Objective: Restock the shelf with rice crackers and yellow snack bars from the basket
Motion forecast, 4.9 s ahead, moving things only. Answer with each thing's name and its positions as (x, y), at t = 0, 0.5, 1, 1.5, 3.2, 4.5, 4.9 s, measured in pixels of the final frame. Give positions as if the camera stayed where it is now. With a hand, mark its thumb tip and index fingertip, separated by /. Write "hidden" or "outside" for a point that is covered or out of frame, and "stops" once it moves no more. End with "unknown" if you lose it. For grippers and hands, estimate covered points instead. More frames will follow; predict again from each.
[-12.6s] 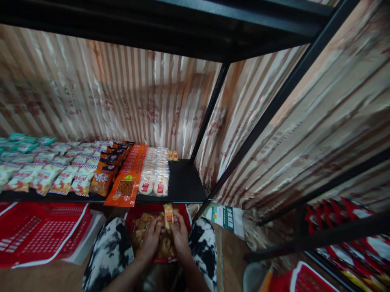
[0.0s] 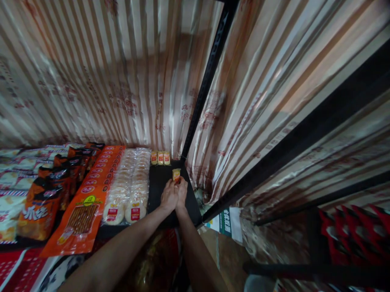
yellow snack bar: (177, 175) (178, 164) (177, 161) (175, 158) stops
left hand: (175, 187)/(176, 182) (173, 177)/(172, 171) (174, 174)/(175, 165) (172, 173)/(173, 165) unknown
right hand: (176, 185)/(178, 178) (177, 171)/(179, 167) (176, 166)/(178, 164) (174, 164)/(175, 160) (169, 205)/(165, 199) unknown

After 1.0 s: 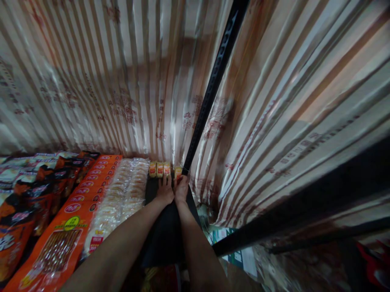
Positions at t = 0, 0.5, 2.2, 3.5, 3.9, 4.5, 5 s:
right hand: (177, 180)/(179, 177) (175, 177)/(175, 173) (166, 231)/(163, 223) unknown

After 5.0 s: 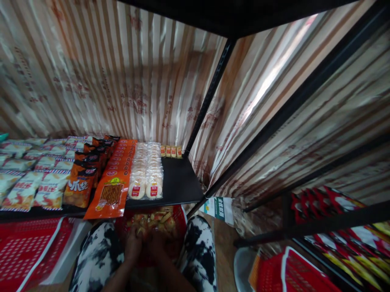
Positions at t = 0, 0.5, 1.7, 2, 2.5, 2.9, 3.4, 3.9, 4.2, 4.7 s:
yellow snack bar: (143, 232) (151, 230) (170, 220) (176, 213) (183, 194) (186, 185) (189, 177) (189, 168) (189, 164) (189, 159)
left hand: (138, 231)/(140, 227) (149, 228)/(150, 223) (163, 225)/(164, 216) (170, 218)/(173, 211) (180, 201)/(181, 194) (184, 192)/(184, 185) (191, 185)/(192, 178) unknown

